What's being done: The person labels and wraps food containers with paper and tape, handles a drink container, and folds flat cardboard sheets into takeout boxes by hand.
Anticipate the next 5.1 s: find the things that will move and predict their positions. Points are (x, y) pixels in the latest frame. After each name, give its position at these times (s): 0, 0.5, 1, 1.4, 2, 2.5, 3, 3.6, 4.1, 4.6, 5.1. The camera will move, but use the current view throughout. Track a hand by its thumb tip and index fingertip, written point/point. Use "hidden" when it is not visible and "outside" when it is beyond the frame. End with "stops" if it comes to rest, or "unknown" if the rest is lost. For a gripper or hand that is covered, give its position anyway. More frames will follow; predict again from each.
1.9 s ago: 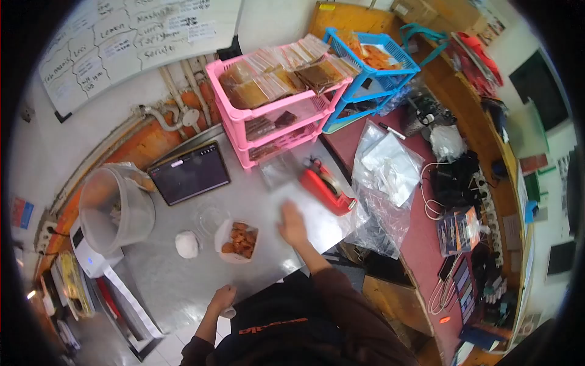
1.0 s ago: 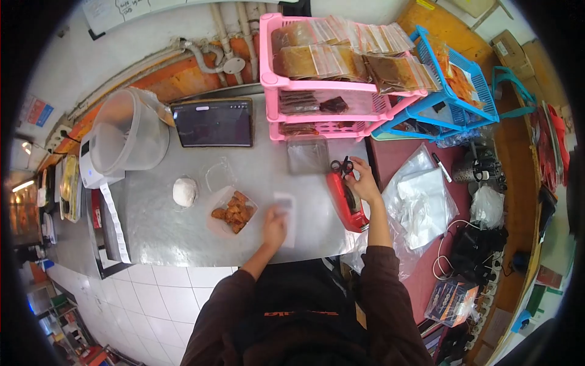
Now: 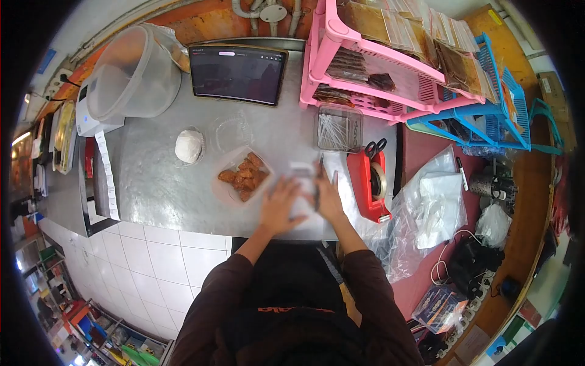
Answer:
black pen: (318, 183) (323, 219) (319, 211) (320, 211) (334, 257) (314, 215) (332, 218) (318, 217) (322, 226) (326, 223) (315, 219)
left hand: (305, 214)/(298, 185) (303, 216)/(293, 186) (303, 215)/(293, 184) (301, 214)/(292, 184) (300, 213)/(293, 188) (299, 214)/(293, 187) (302, 221)/(293, 187) (296, 215)/(291, 187) (299, 224)/(290, 186) (299, 218)/(290, 186) (297, 216)/(291, 186)
right hand: (306, 193)/(313, 183) (318, 208)/(320, 197) (309, 198)/(311, 199) (312, 199)/(314, 200) (317, 260)/(313, 261) (302, 205)/(303, 197) (320, 206)/(316, 208) (305, 201)/(304, 193) (307, 216)/(306, 216) (320, 211)/(315, 199) (302, 206)/(302, 200)

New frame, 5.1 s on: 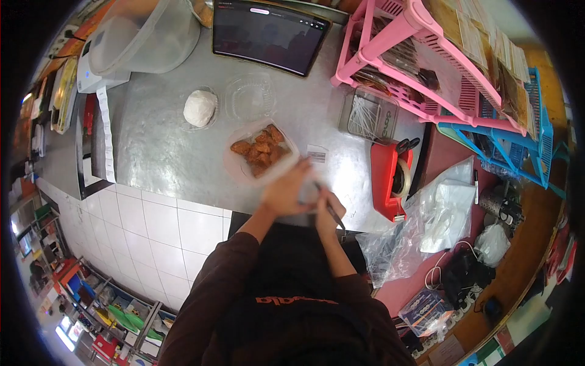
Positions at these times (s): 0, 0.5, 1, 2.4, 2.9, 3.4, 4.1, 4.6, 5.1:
red takeout box of fried chicken: (261, 150) (261, 150) (261, 150) (261, 150) (261, 150) (261, 150) (261, 150) (262, 152) (288, 164)
white printed receipt: (314, 178) (314, 179) (314, 179) (314, 179) (314, 178) (314, 178) (342, 174) (370, 194) (365, 199)
black pen: (331, 208) (340, 212) (341, 209) (338, 208) (339, 213) (356, 213) hidden hidden hidden
left hand: (312, 201)/(310, 168) (314, 205)/(310, 168) (314, 205)/(310, 169) (314, 205)/(311, 168) (316, 204)/(311, 169) (315, 206)/(310, 168) (333, 203)/(348, 172) (301, 186)/(289, 160) (268, 157)/(263, 162)
right hand: (319, 192)/(320, 185) (329, 195)/(329, 190) (328, 192)/(329, 187) (324, 192)/(326, 187) (325, 196)/(326, 191) (341, 193)/(342, 192) (391, 169)/(415, 160) (395, 193)/(410, 184) (348, 210)/(343, 215)

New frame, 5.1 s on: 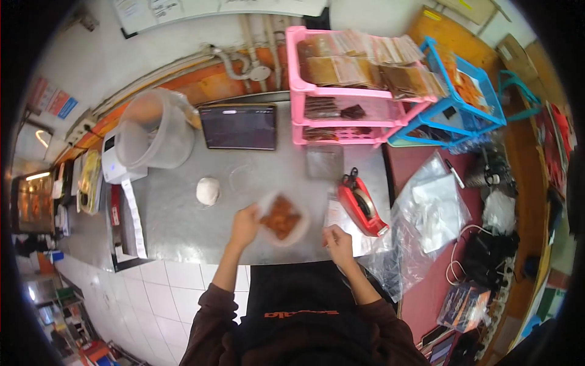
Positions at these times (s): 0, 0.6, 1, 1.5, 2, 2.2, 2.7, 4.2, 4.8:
red takeout box of fried chicken: (282, 219) (301, 232) (299, 233) (291, 226) (290, 222) (291, 223) (292, 224) (301, 230) (303, 235)
left hand: (258, 208)/(256, 214) (277, 238)/(272, 233) (277, 232)/(279, 217) (295, 239)/(287, 236) (284, 229)/(270, 216) (283, 229)/(282, 207) (288, 229)/(286, 226) (293, 234)/(291, 213) (300, 228)/(295, 209)
right hand: (325, 230)/(325, 236) (321, 240)/(324, 229) (328, 230)/(331, 213) (302, 247)/(300, 230) (291, 236)/(287, 222) (292, 236)/(291, 224) (299, 220)/(305, 223) (303, 227)/(310, 231) (307, 217)/(309, 220)

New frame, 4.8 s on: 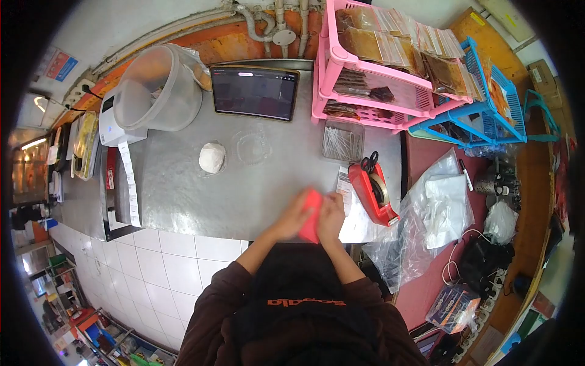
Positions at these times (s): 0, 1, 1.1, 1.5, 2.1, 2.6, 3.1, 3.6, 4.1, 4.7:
red takeout box of fried chicken: (312, 215) (313, 215) (317, 216) (292, 198) (230, 182) stops
white sticker label: hidden hidden hidden hidden hidden hidden hidden (138, 200) (223, 177) (229, 181)
left hand: (312, 209)/(308, 187) (312, 205)/(303, 186) (313, 215)/(301, 190) (284, 222)/(280, 183) (135, 217)/(131, 222) (148, 235)/(148, 237) (119, 212)/(117, 207) (132, 212)/(128, 209) (228, 206)/(227, 182) (291, 190)/(289, 168)
right hand: (321, 198)/(322, 201) (327, 202)/(336, 200) (352, 202)/(363, 197) (389, 203)/(402, 196) (243, 199)/(246, 202) (127, 208)/(131, 203) (124, 210)/(126, 207) (132, 202)/(134, 201) (236, 184)/(249, 180) (391, 204)/(399, 198)

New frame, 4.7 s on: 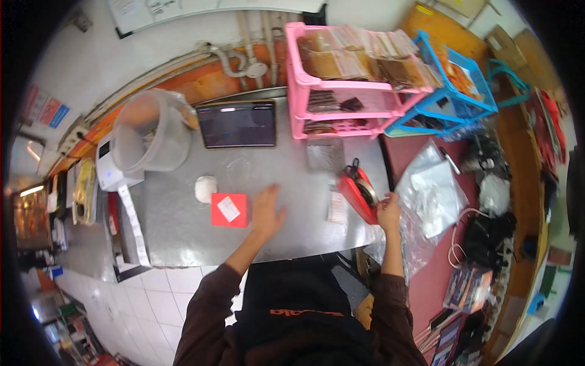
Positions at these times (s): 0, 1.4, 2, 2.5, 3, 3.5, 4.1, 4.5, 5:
white wrapped rice ball: (206, 188) (201, 202) (180, 230) (170, 237) hidden hidden hidden hidden hidden
clear plastic container: (240, 171) (198, 204) (177, 233) (164, 241) (154, 247) (158, 246) (171, 245) (190, 245) (288, 241)
white sticker label: hidden hidden hidden hidden hidden (119, 206) (160, 234) (179, 240) (284, 238)
left hand: (285, 207)/(280, 187) (185, 205)/(188, 198) (165, 235)/(177, 233) (148, 249)/(160, 244) (148, 239)/(145, 237) (117, 207)/(117, 204) (161, 250)/(152, 237) (187, 261)/(178, 240) (284, 265)/(286, 241)
right hand: (380, 202)/(387, 195) (384, 259)/(389, 258) (178, 237)/(188, 241) (179, 253)/(183, 249) (125, 212)/(127, 207) (124, 209)/(124, 204) (157, 234)/(161, 229) (210, 255)/(217, 248) (327, 221)/(324, 214)

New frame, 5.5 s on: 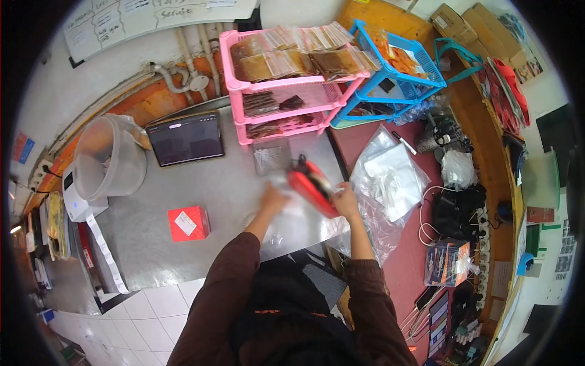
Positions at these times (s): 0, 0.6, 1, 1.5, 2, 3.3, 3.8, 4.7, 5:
red takeout box of fried chicken: (188, 223) (188, 223) (188, 223) (188, 223) (188, 223) (163, 232) (103, 222) outside hidden
white printed receipt: (286, 199) (262, 232) (259, 233) (260, 234) (257, 235) (184, 229) (129, 217) hidden hidden
clear plastic container: (263, 230) (263, 234) (260, 233) (261, 234) (257, 231) (193, 226) (135, 215) hidden hidden
left hand: (287, 197)/(271, 184) (257, 231)/(249, 212) (255, 235)/(252, 220) (256, 237)/(254, 221) (256, 237)/(238, 213) (159, 227)/(152, 218) (110, 217)/(113, 209) outside outside
right hand: (340, 196)/(342, 185) (352, 222)/(349, 222) (348, 217)/(347, 219) (374, 208)/(375, 208) (251, 234)/(254, 231) (190, 218)/(199, 207) (135, 203)/(137, 200) outside outside

